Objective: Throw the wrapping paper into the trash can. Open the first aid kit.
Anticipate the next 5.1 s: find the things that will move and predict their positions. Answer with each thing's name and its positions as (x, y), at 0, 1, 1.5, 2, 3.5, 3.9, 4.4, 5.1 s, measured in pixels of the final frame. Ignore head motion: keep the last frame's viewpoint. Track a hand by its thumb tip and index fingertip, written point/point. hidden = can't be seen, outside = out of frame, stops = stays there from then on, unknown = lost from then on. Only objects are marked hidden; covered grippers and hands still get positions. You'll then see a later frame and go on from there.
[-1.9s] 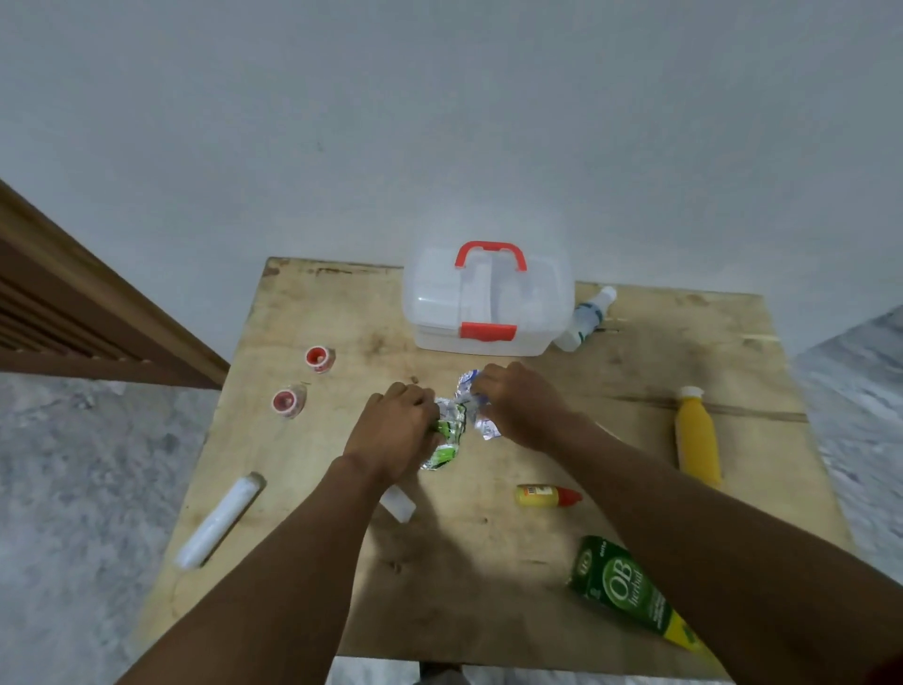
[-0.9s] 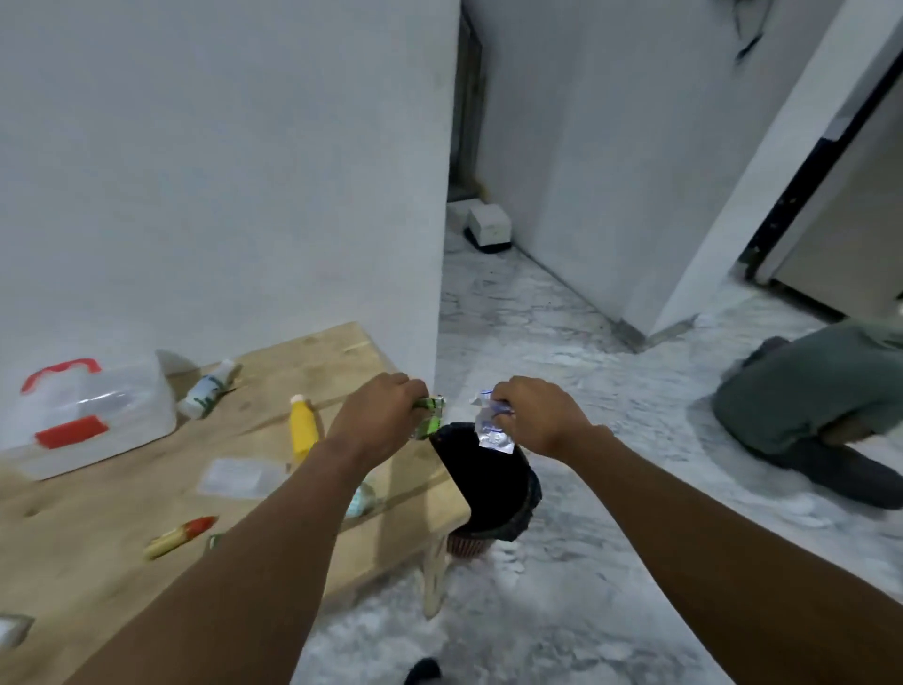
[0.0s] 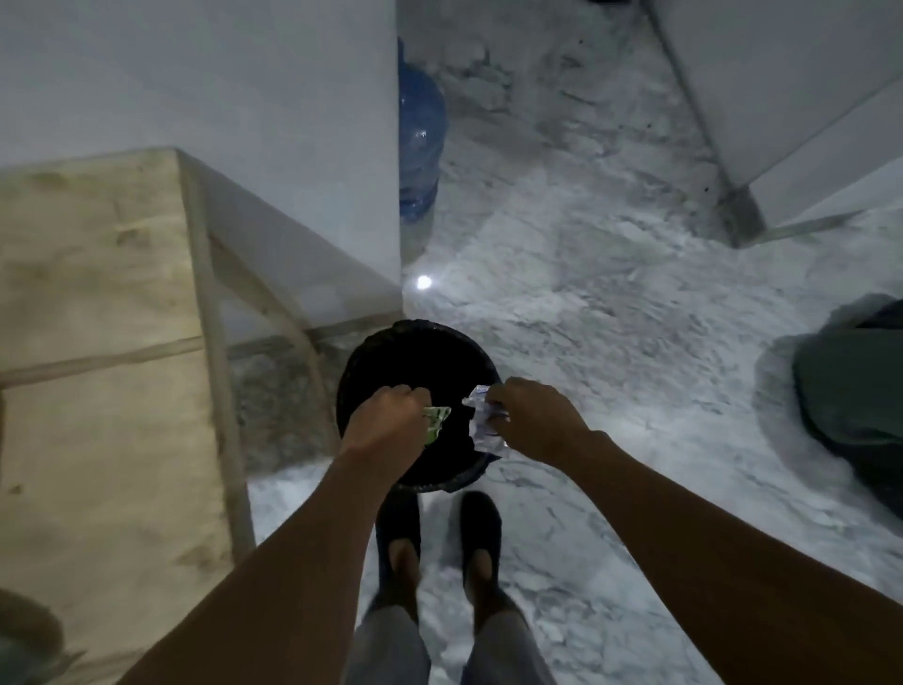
green and silver wrapper: (435, 421) (420, 416) (461, 513) hidden hidden hidden hidden hidden
silver and blue wrapper: (484, 419) (434, 425) (431, 437) (431, 437) hidden hidden hidden hidden
left hand: (416, 414)/(421, 403) (415, 437)/(412, 421) (383, 349)/(355, 305) unknown
right hand: (494, 413)/(493, 408) (459, 419)/(452, 404) (473, 307)/(482, 256) unknown

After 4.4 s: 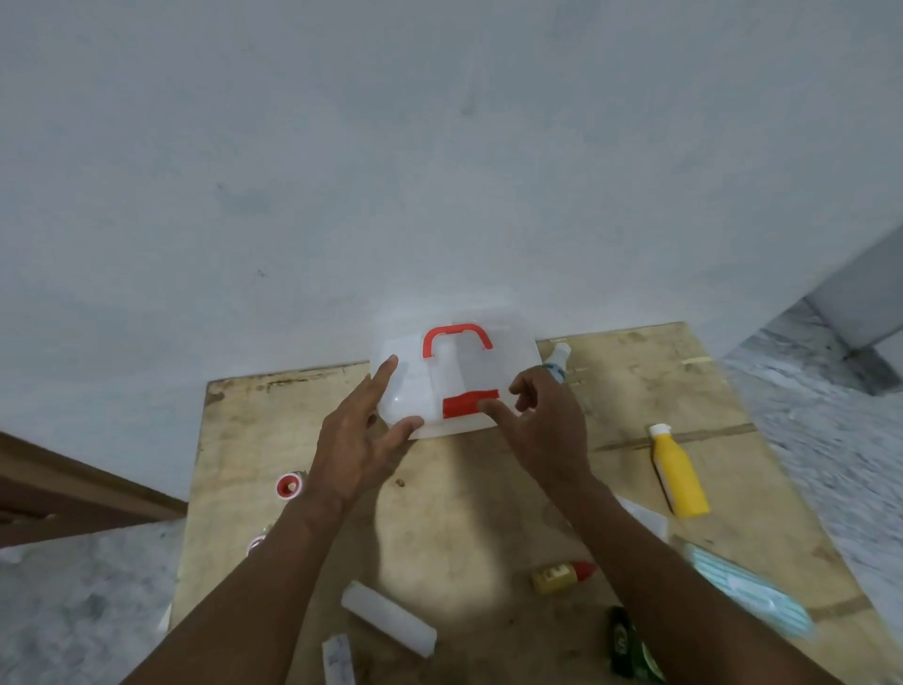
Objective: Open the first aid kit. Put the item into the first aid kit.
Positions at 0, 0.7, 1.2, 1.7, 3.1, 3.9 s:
clear first aid kit with red handle and latch: (457, 379) (458, 407) (454, 425) (459, 414) stops
green and yellow OB Herbal box: (635, 650) (635, 650) (635, 650) (635, 650) (635, 650) (626, 555)
left hand: (421, 417)/(392, 359) (430, 454)/(389, 394) (432, 478)/(384, 413) (437, 472)/(378, 411) (448, 478)/(384, 404) (467, 495)/(394, 413)
right hand: (477, 399)/(509, 392) (495, 430)/(502, 419) (509, 389)/(511, 378) (498, 268)/(480, 253) (598, 564)/(606, 504) (667, 632)/(660, 531)

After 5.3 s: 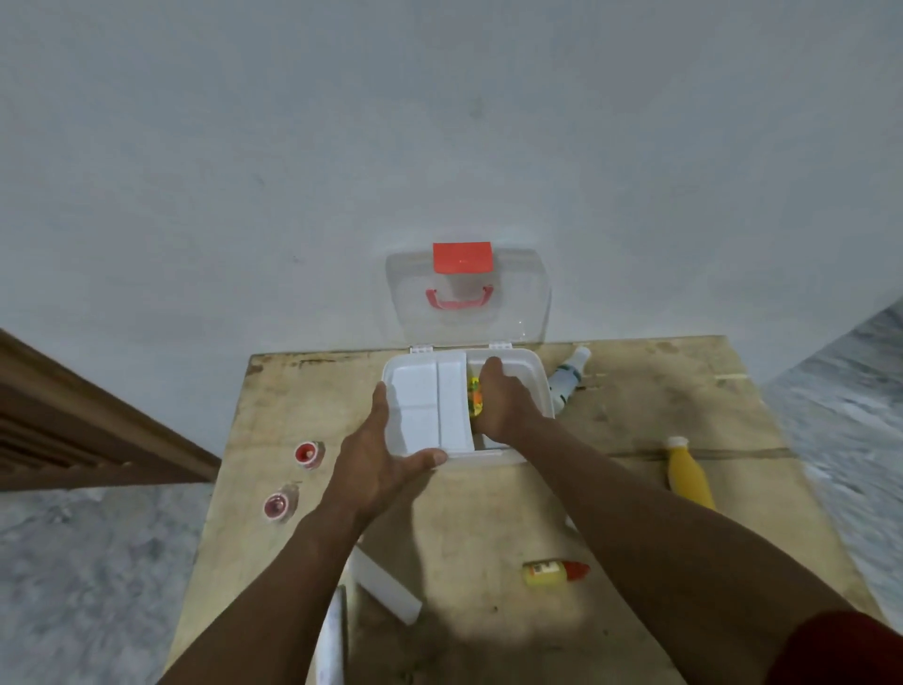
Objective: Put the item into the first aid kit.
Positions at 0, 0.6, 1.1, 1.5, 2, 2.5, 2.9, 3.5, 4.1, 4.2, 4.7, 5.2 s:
clear first aid kit with red handle and latch: (467, 401) (463, 414) (462, 421) (468, 420) (465, 423) (458, 414) (464, 408) (463, 413) (466, 413) (469, 413) (470, 413) (461, 411)
teal striped soft pack: (739, 606) (739, 606) (701, 582) (704, 585) (602, 451) (497, 425) (491, 429) (481, 435) stops
flat translucent plastic case: (607, 525) (607, 525) (607, 525) (607, 525) (607, 525) (607, 525) (607, 525) (607, 525) (607, 522) (605, 520) (607, 418) (499, 396)
left hand: (451, 447)/(405, 379) (442, 454)/(388, 381) (457, 464)/(397, 392) (459, 471)/(399, 397) (447, 472)/(399, 390) (445, 458)/(395, 378) (446, 448)/(402, 377) (452, 457)/(405, 383) (451, 454)/(398, 381) (454, 458)/(400, 382) (459, 458)/(408, 382) (452, 456)/(406, 384)
right hand: (472, 402)/(490, 376) (556, 489)/(564, 454) (720, 642)/(732, 591) (750, 649)/(766, 603) (622, 506)/(632, 465) (520, 422)/(514, 399) (479, 439)/(481, 428) (538, 422)/(535, 412) (628, 577)/(645, 512) (627, 578)/(640, 512) (625, 466)/(641, 406) (538, 417)/(536, 387)

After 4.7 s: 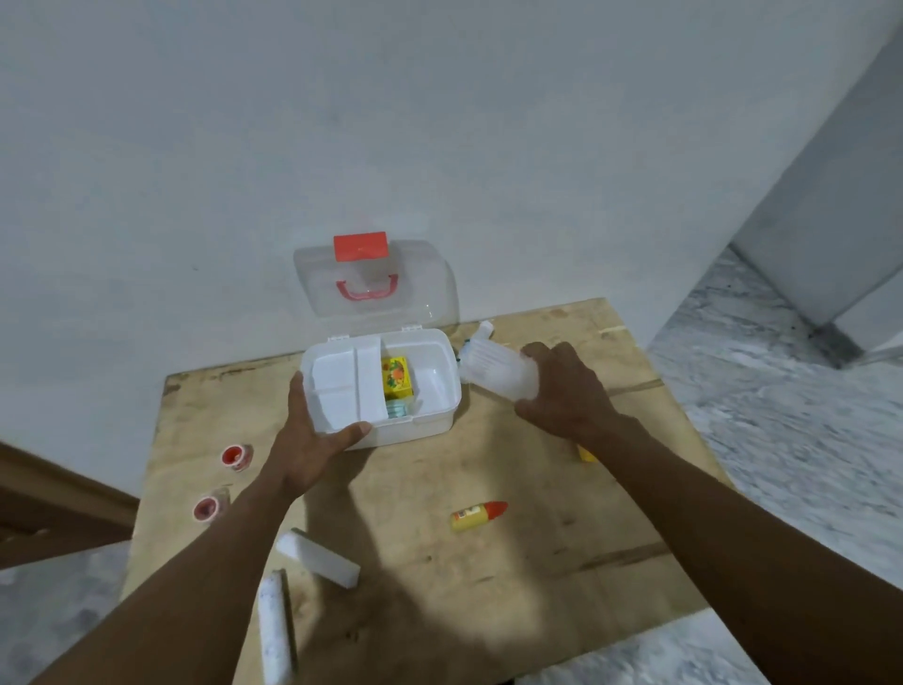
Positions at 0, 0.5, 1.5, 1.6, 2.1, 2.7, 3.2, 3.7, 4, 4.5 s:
flat translucent plastic case: (499, 370) (412, 370) (396, 368) stops
white bottle with green-blue label: (480, 335) (480, 335) (480, 335) (480, 335) (480, 335) (467, 362) (473, 357) (459, 322) (424, 357) (430, 361)
right hand: (516, 404)/(524, 354) (443, 380)/(440, 356) (381, 384)/(388, 347) (380, 383)/(389, 347) (453, 354)/(462, 347) (464, 334)/(489, 327) (465, 335)/(478, 317) (446, 312)/(472, 272) (410, 363)/(426, 323) (423, 371)/(431, 340)

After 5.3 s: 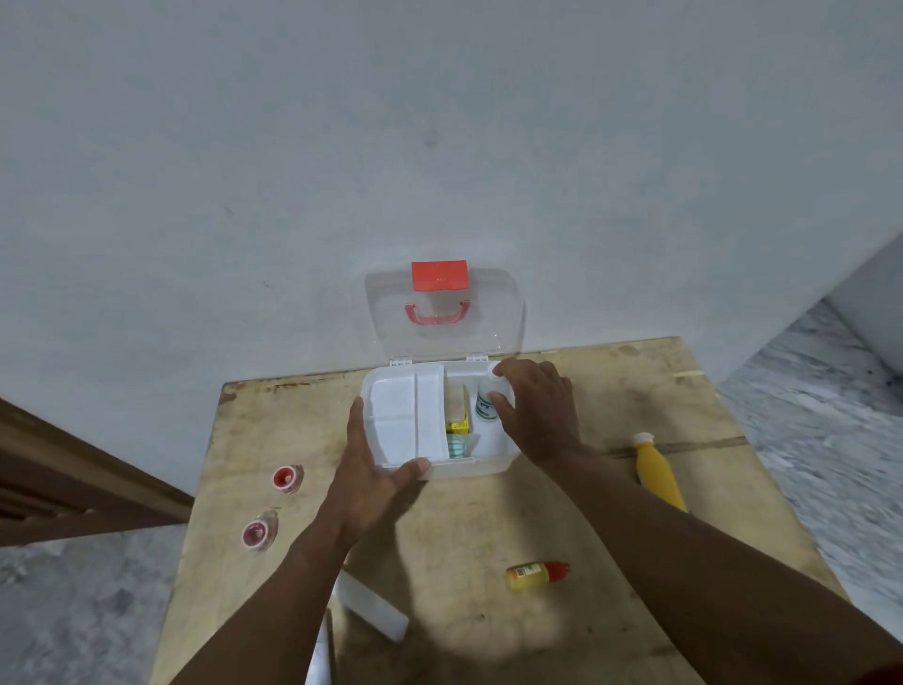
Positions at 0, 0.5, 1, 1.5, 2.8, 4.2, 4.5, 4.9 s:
yellow bottle with white cap: (657, 473) (657, 473) (669, 493) (642, 471) (478, 422) (494, 424) stops
left hand: (432, 457)/(386, 392) (429, 464)/(382, 396) (437, 463)/(378, 394) (439, 465)/(375, 395) (432, 459)/(381, 393) (439, 455)/(390, 395) (438, 460)/(380, 397) (431, 461)/(367, 396)
right hand: (494, 399)/(499, 375) (580, 455)/(593, 428) (644, 466)/(640, 426) (612, 455)/(615, 421) (473, 421)/(480, 388) (499, 422)/(499, 388) (504, 435)/(515, 394) (544, 591)/(532, 551)

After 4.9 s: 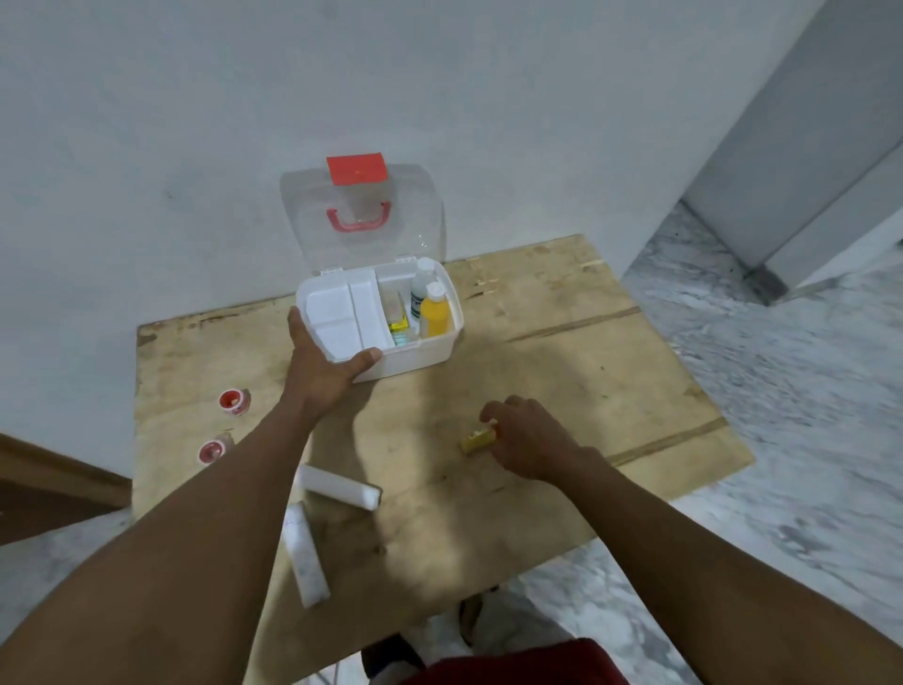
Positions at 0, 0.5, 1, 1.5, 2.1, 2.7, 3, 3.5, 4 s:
small yellow bottle with red cap: (480, 439) (472, 409) (440, 298) (406, 296) (406, 301) (410, 306) (411, 309) stops
left hand: (378, 351)/(304, 304) (378, 350)/(306, 303) (382, 351)/(313, 303) (378, 342)/(320, 295) (378, 339)/(316, 291) (379, 340)/(317, 290) (378, 341)/(318, 290) (375, 350)/(317, 298) (376, 350)/(311, 304)
right hand: (493, 443)/(480, 416) (482, 416)/(477, 403) (443, 295)/(452, 266) (400, 292)/(403, 278) (405, 298)/(407, 292) (410, 309)/(411, 302) (405, 306)/(404, 297) (406, 368)/(406, 371) (402, 386)/(414, 357)

